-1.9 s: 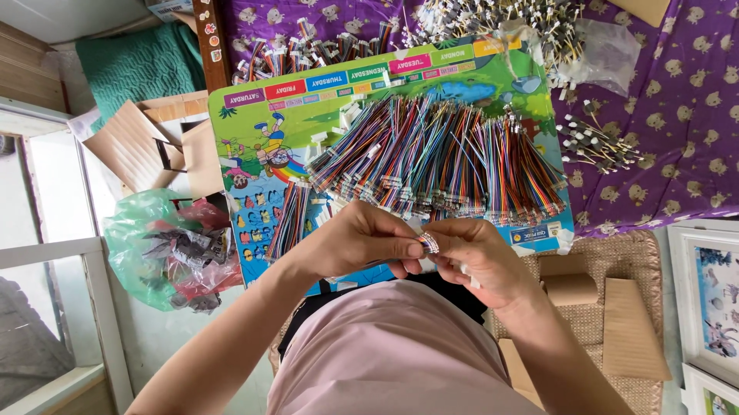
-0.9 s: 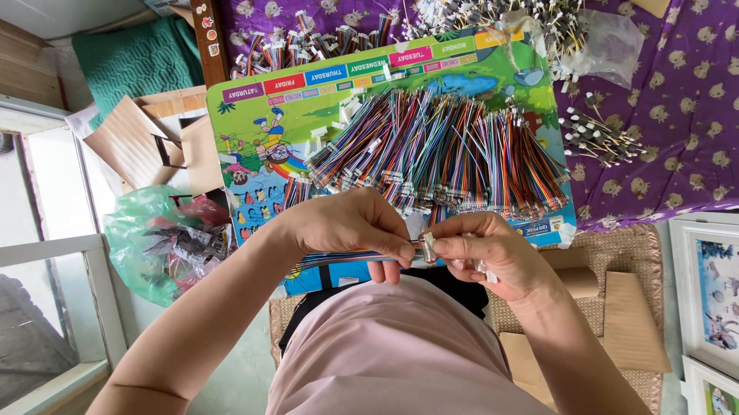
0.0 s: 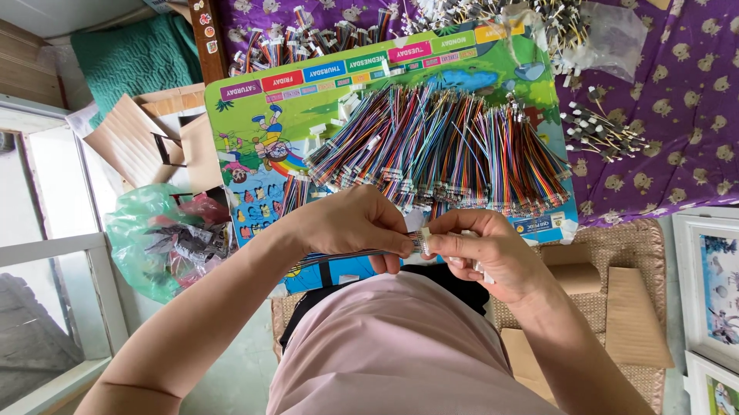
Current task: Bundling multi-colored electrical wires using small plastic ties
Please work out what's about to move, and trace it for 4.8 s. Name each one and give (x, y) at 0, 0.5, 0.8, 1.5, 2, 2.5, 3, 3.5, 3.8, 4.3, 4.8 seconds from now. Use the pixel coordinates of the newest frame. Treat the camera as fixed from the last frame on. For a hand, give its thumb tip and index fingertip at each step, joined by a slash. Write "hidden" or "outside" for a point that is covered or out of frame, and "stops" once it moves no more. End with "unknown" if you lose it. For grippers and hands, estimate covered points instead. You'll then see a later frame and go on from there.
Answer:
multicolored wire bundle: (352, 255) (343, 260) (358, 259) (312, 239) (312, 218) stops
multicolored wire bundle: hidden hidden hidden hidden (493, 162) (453, 189) (453, 168) (399, 212) (394, 241) (392, 251) (382, 248)
white plastic connector: (424, 242) (422, 238) (415, 244) hidden hidden (317, 185) stops
handful of white plastic connectors: (473, 265) (459, 241) (451, 245) (498, 225) (522, 214) (473, 280) hidden hidden hidden (471, 247) (463, 251)
left hand: (413, 250)/(414, 256) (407, 246)/(412, 263) (403, 250)/(404, 266) (356, 207)/(359, 211) (335, 178)/(325, 160) (425, 207)/(432, 215) (437, 221)/(447, 238) (403, 158)/(410, 176) (436, 211)/(432, 221) (434, 227)/(429, 238) (430, 217)/(430, 228)
right hand: (430, 244)/(422, 234) (424, 246)/(422, 238) (413, 246)/(410, 239) (433, 230)/(430, 233) (491, 205)/(505, 204) (463, 215)/(447, 256) (418, 242)/(433, 261) (413, 282)/(436, 296) (451, 195)/(451, 234) (437, 191)/(438, 220) (437, 193)/(427, 203)

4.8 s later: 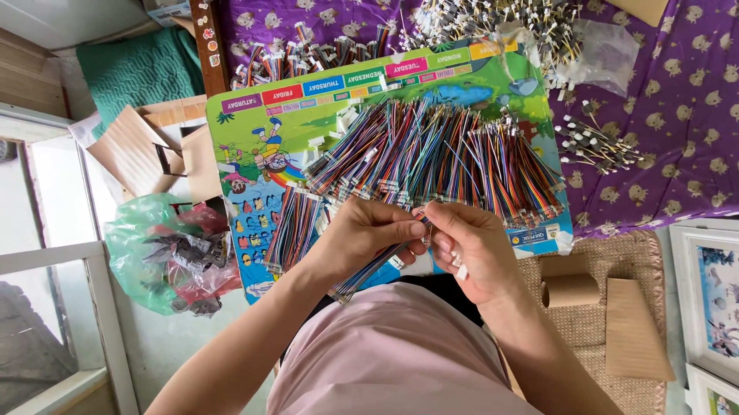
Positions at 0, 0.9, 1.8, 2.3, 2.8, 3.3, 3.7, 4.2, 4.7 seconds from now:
multicolored wire bundle: (379, 261) (361, 275) (350, 267) (349, 266) (348, 267) (349, 263) (351, 268) (354, 257) (357, 251)
white plastic connector: hidden hidden (420, 252) (418, 257) (417, 253) (419, 248) (423, 244) (421, 235) (414, 235)
left hand: (426, 230)/(426, 241) (414, 261)/(416, 265) (405, 265)/(408, 267) (403, 268)/(408, 269) (405, 264)/(407, 267) (409, 257)/(411, 263) (404, 251)/(414, 266) (405, 238)/(402, 263) (404, 247)/(388, 263)
right hand: (433, 207)/(423, 216) (421, 245)/(418, 217) (432, 252)/(418, 246) (430, 257)/(418, 249) (423, 253)/(415, 244) (421, 248)/(417, 242) (421, 244)/(420, 235) (424, 239)/(422, 231) (415, 236)/(411, 230)

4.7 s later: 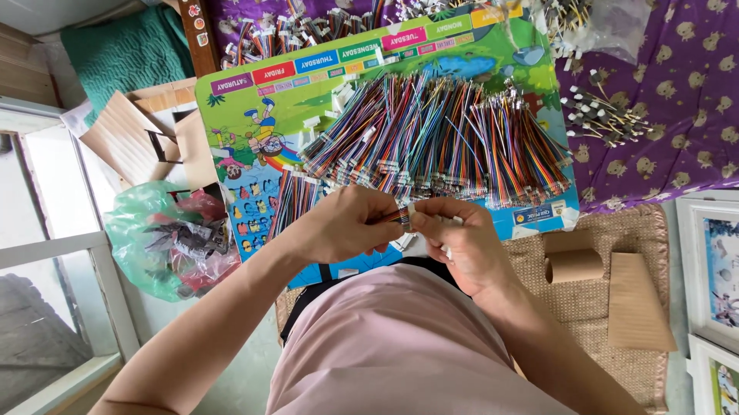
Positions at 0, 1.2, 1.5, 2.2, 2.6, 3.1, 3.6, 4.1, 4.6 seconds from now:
multicolored wire bundle: (352, 234) (281, 211) stops
multicolored wire bundle: hidden (496, 157) (417, 161) (398, 166) (407, 156) (391, 186) (388, 246) (391, 248) (374, 242)
white plastic connector: (412, 216) (287, 167) stops
handful of white plastic connectors: (450, 236) (536, 245) (475, 264) hidden hidden hidden hidden (464, 239) (461, 234)
left hand: (401, 228)/(386, 245) (389, 194)/(399, 188) (441, 199)/(433, 217) (416, 179)/(425, 189) (427, 198)/(438, 198) (379, 148)/(399, 153) (431, 215)/(427, 227) (434, 222)/(433, 233) (416, 211)/(417, 219)
right hand: (413, 216)/(410, 210) (527, 194)/(524, 204) (452, 208)/(442, 240) (417, 233)/(419, 249) (421, 230)/(426, 250) (414, 241)/(426, 273) (433, 187)/(423, 201) (436, 191)/(431, 209) (442, 194)/(420, 192)

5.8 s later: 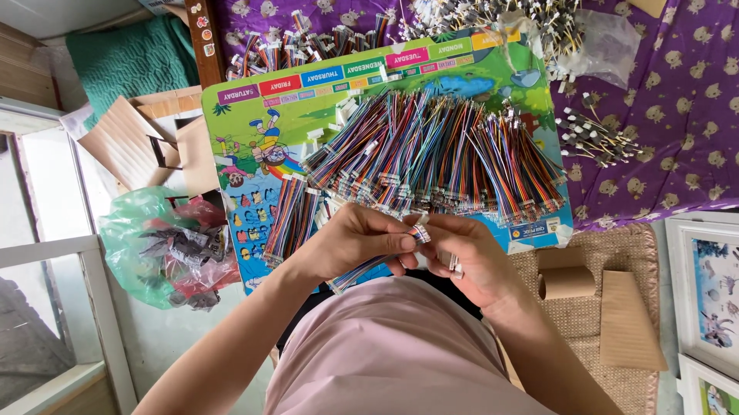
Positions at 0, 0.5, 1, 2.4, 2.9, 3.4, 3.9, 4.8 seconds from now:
multicolored wire bundle: (369, 263) (369, 273) (362, 281) (365, 274) (367, 274) (370, 264) (365, 257) (317, 208)
white plastic connector: (423, 220) (427, 238) (432, 257) (436, 245) (435, 249) (429, 249) (423, 238) (322, 167)
handful of white plastic connectors: (455, 264) (466, 276) (481, 279) (475, 252) hidden hidden hidden (501, 274)
left hand: (416, 247)/(417, 254) (418, 261)/(421, 265) (419, 274)/(421, 273) (420, 259)/(419, 265) (429, 259)/(428, 267) (419, 255)/(418, 271) (411, 242)/(400, 258) (426, 220)/(441, 214)
right hand: (422, 237)/(407, 222) (427, 251)/(414, 226) (441, 258)/(428, 242) (437, 250)/(434, 240) (436, 252)/(432, 244) (427, 254)/(426, 243) (423, 243)/(421, 234) (472, 229)/(477, 246)

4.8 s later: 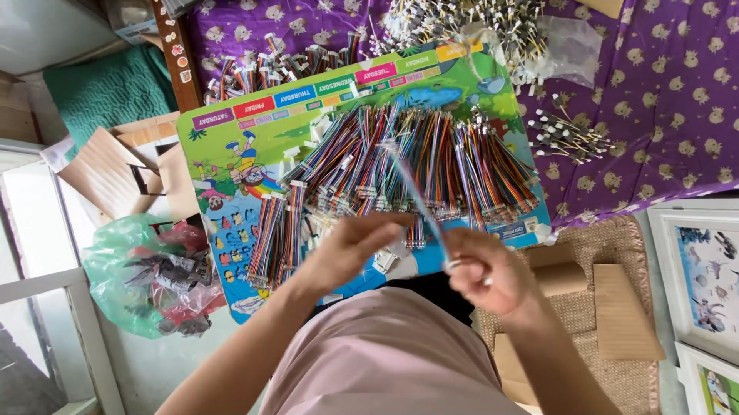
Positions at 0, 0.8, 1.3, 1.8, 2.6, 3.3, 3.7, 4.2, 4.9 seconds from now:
multicolored wire bundle: (418, 198) (400, 182) (373, 223) (381, 263) (372, 267) (375, 273) (363, 264) (354, 270) (349, 277)
white plastic connector: hidden hidden hidden hidden hidden hidden hidden (425, 232) (416, 245)
handful of white plastic connectors: (480, 277) hidden hidden hidden hidden hidden hidden (452, 251) (443, 257)
left hand: (400, 229)/(416, 222) (407, 237)/(418, 254) (361, 171)/(373, 177) (419, 232)/(411, 248) (407, 240)/(395, 257) (409, 246)/(405, 258) (407, 227)/(407, 241) (396, 244)/(400, 254) (398, 259)/(398, 265)
right hand: (450, 234)/(456, 251) (403, 254)/(415, 274) (400, 281)/(414, 299) (420, 204)/(405, 213) (409, 205)/(407, 227) (409, 213)/(409, 237) (407, 206)/(402, 212) (431, 227)/(416, 217) (409, 254)/(403, 251)

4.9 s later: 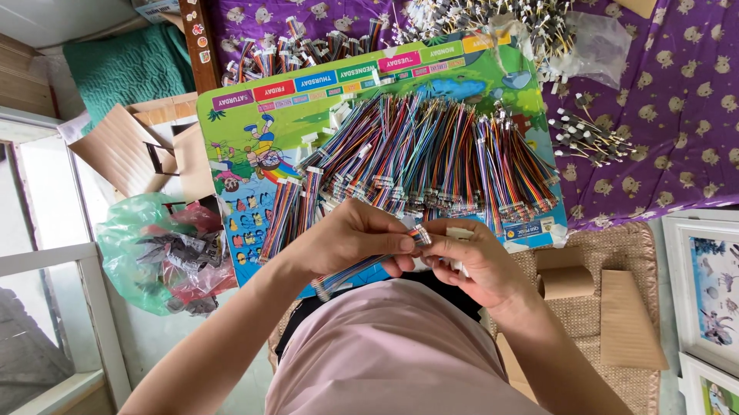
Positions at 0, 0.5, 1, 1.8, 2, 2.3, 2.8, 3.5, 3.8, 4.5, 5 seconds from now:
multicolored wire bundle: (364, 264) (351, 262) (353, 262) (357, 260) (361, 254) (358, 246) (366, 251) (313, 241) (309, 226) stops
multicolored wire bundle: hidden hidden hidden hidden hidden hidden hidden hidden hidden (431, 182) (402, 175)
white plastic connector: (433, 236) (426, 247) (432, 250) (422, 246) (421, 245) (417, 240) (419, 238) (325, 198) (293, 185) (290, 190) (290, 190)
handful of white plastic connectors: (458, 250) (471, 250) (471, 239) (458, 243) (454, 241) (453, 237) (454, 239) (468, 256) (469, 262) (470, 279) (461, 250)
left hand: (416, 248)/(416, 254) (415, 263)/(415, 263) (418, 260)/(424, 258) (404, 249)/(407, 265) (409, 248)/(409, 262) (400, 246)/(395, 261) (391, 229)/(394, 240) (339, 202)/(347, 207) (293, 192)/(283, 177) (442, 225)/(440, 237) (439, 219)/(435, 229)
right hand: (424, 245)/(418, 242) (436, 248)/(425, 238) (432, 252)/(428, 242) (417, 247)/(418, 239) (415, 246)/(417, 237) (418, 242)/(418, 232) (419, 242)/(417, 233) (454, 217)/(442, 235) (522, 221)/(518, 224) (453, 241)/(444, 265) (423, 242)/(427, 264)

